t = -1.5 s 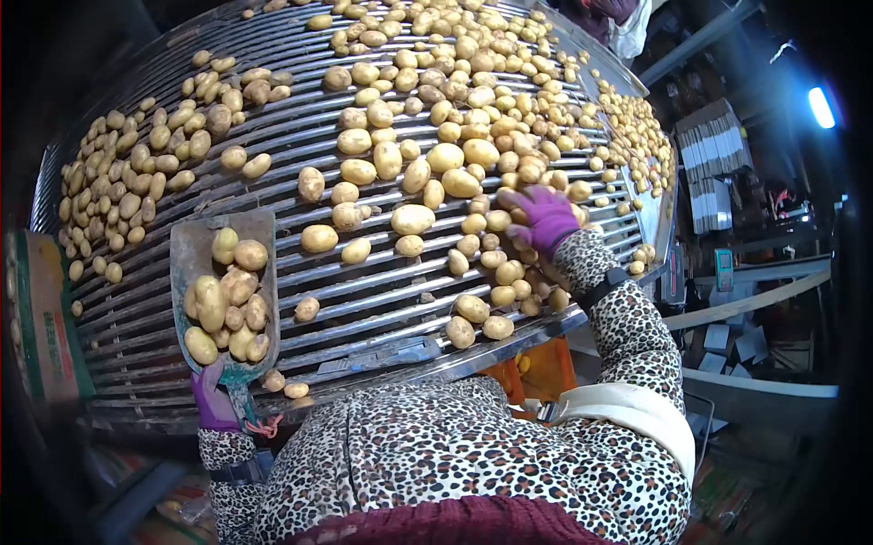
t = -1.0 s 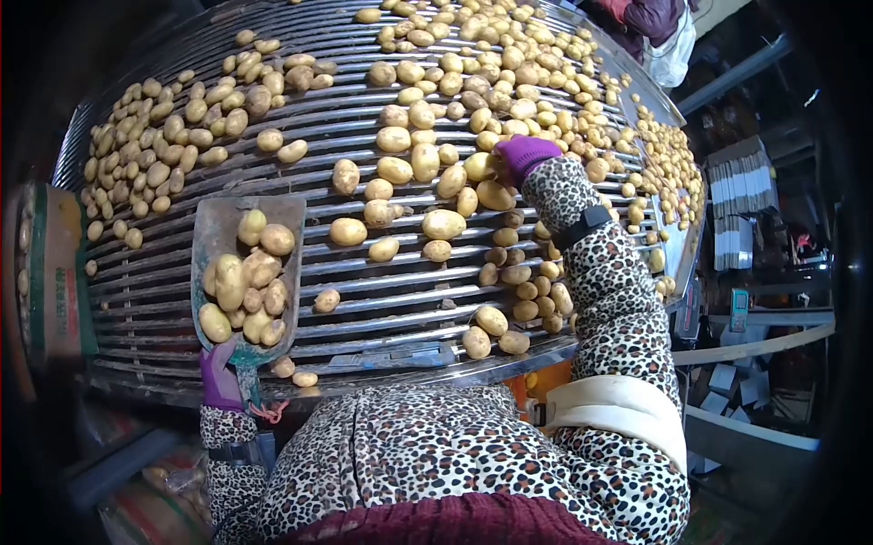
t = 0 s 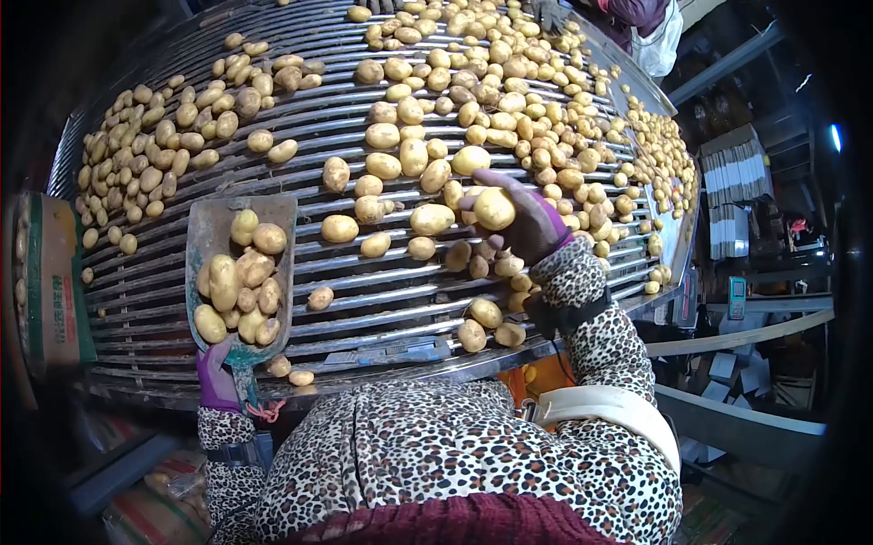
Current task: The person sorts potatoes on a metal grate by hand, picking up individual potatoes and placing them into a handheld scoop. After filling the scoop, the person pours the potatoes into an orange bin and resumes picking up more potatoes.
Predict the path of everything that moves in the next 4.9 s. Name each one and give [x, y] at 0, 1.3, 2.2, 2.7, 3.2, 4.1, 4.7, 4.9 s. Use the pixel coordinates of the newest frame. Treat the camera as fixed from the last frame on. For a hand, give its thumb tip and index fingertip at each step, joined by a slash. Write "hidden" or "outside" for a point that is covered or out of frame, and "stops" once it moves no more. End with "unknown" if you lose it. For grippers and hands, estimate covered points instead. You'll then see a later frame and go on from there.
large round yellow potato: [471, 161] [471, 161] [455, 210] [406, 247] [239, 310] [247, 306] [251, 307] [254, 309]
smooth oval yellow potato: [494, 208] [475, 205] [480, 266] [447, 300] [298, 334] [504, 370] hidden hidden
right hand: [511, 178]/[476, 174] [497, 160]/[499, 157] [457, 248]/[434, 173] [428, 247]/[378, 227] [239, 324]/[242, 294] [528, 395]/[509, 360] [501, 341]/[512, 305] [442, 306]/[443, 266]

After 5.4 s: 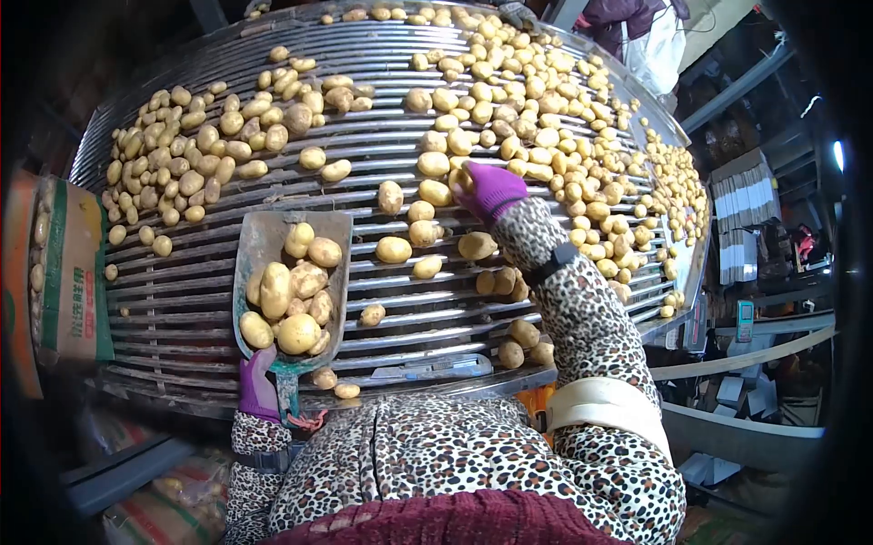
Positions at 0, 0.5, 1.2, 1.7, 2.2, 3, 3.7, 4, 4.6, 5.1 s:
large round yellow potato: [297, 334] [298, 334] [296, 333] [296, 333] [296, 331] [290, 317] [297, 324] stops
oblong yellow potato: [461, 183] [441, 218] [411, 290] hidden hidden [608, 369] hidden hidden hidden hidden
oval yellow potato: [517, 246] [517, 246] [517, 246] [517, 249] [511, 249] [589, 403] hidden hidden hidden hidden
large long pale potato: [477, 245] [477, 245] [477, 245] [477, 245] [477, 245] [477, 245] [477, 245] [465, 238] [456, 254] [537, 318]
right hand: [458, 193]/[469, 176] [443, 219]/[430, 192] [426, 271]/[388, 262] [530, 254]/[515, 234] [513, 257]/[506, 235] [621, 383]/[609, 351] [524, 293]/[524, 258] [470, 252]/[461, 225] [463, 279]/[437, 218] [573, 314]/[531, 289]

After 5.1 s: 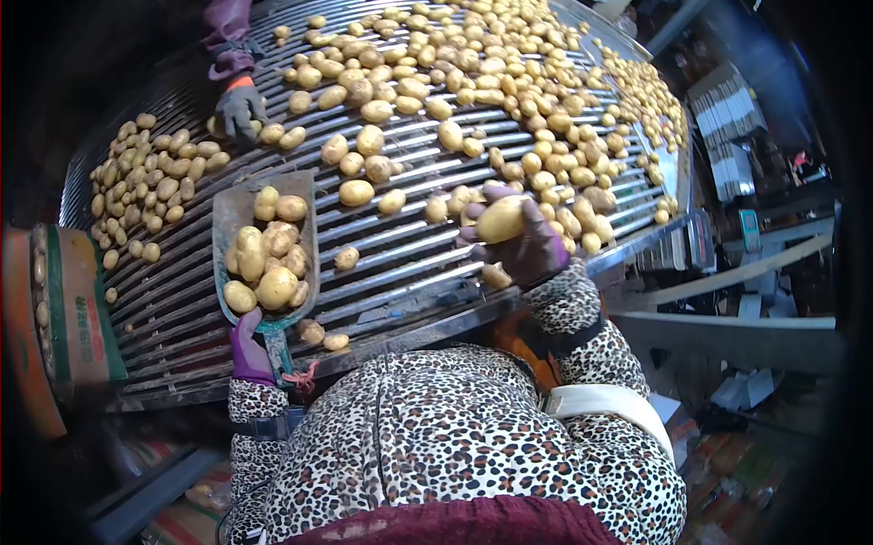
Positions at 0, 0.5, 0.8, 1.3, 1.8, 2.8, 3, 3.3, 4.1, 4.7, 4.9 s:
gray scoop with green handle: [266, 252] [277, 250] [335, 242] [532, 337] [552, 330] [393, 213] [280, 198] [257, 198] stops
scoopful of potatoes: [266, 253] [276, 255] [333, 258] [546, 350] [562, 331] hidden hidden hidden hidden hidden hidden
large round yellow potato: [277, 287] [287, 288] [334, 307] [522, 378] [564, 342] hidden hidden hidden hidden hidden hidden
large long pale potato: [501, 219] [588, 343] hidden hidden hidden hidden hidden hidden hidden hidden hidden
left hand: [256, 309]/[265, 293] [260, 311]/[270, 295] [295, 323]/[311, 311] [512, 365]/[514, 356] [537, 327]/[539, 325] [382, 238]/[385, 238] [275, 233]/[281, 231] [248, 215]/[258, 216] [529, 196]/[541, 180] [548, 205]/[569, 217] [570, 229]/[601, 236]
right hand: [532, 200]/[488, 192] [606, 329]/[621, 320] [573, 361]/[585, 350] [530, 404]/[528, 399] [522, 428]/[521, 428] [500, 300]/[499, 293] [458, 280]/[456, 266] [471, 265]/[465, 253] [430, 150]/[416, 143] [461, 191]/[449, 173] [453, 206]/[441, 189]

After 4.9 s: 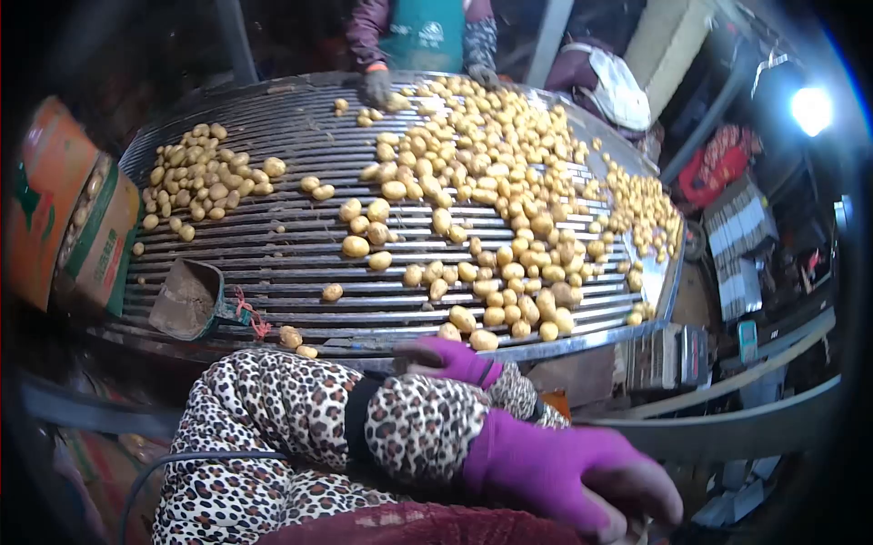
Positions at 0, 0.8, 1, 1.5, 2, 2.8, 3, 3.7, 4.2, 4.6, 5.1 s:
left hand: [611, 543]/[666, 518] [341, 492]/[385, 505] [353, 480]/[400, 486] [364, 457]/[410, 464] [365, 445]/[407, 451] [372, 427]/[397, 434] [368, 425]/[394, 433] [359, 416]/[386, 424] [345, 410]/[369, 409] [440, 469]/[483, 447] [433, 474]/[453, 485]
right hand: [414, 373]/[398, 344] [493, 467]/[482, 451] [505, 482]/[484, 466] [487, 497]/[483, 506] [481, 494]/[469, 491] [469, 446]/[476, 440] [505, 462]/[493, 436] [495, 524]/[474, 512] [487, 505]/[470, 503] [469, 438]/[445, 436] [486, 505]/[467, 500]

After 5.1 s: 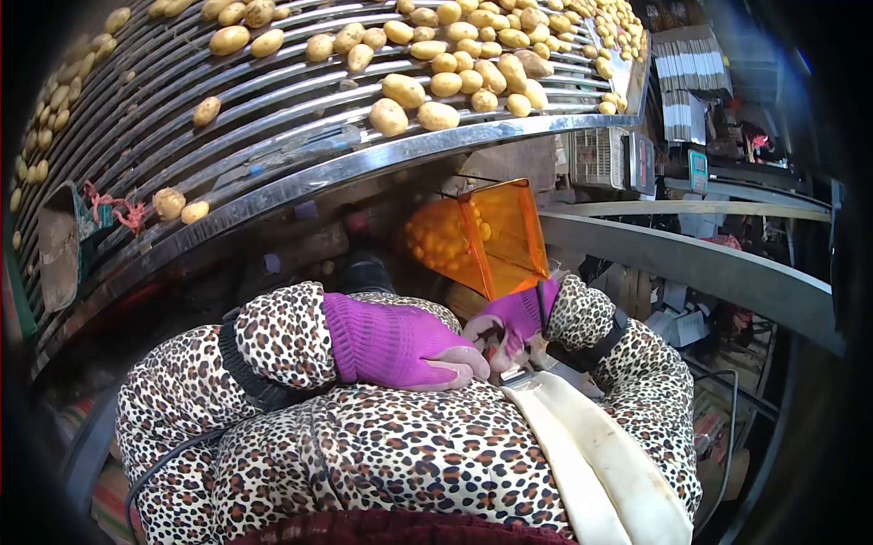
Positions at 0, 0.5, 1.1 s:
left hand: [467, 380]/[482, 373] [477, 348]/[513, 333] [458, 348]/[492, 340]
right hand: [497, 360]/[469, 354] [461, 317]/[461, 319] [526, 340]/[522, 345]

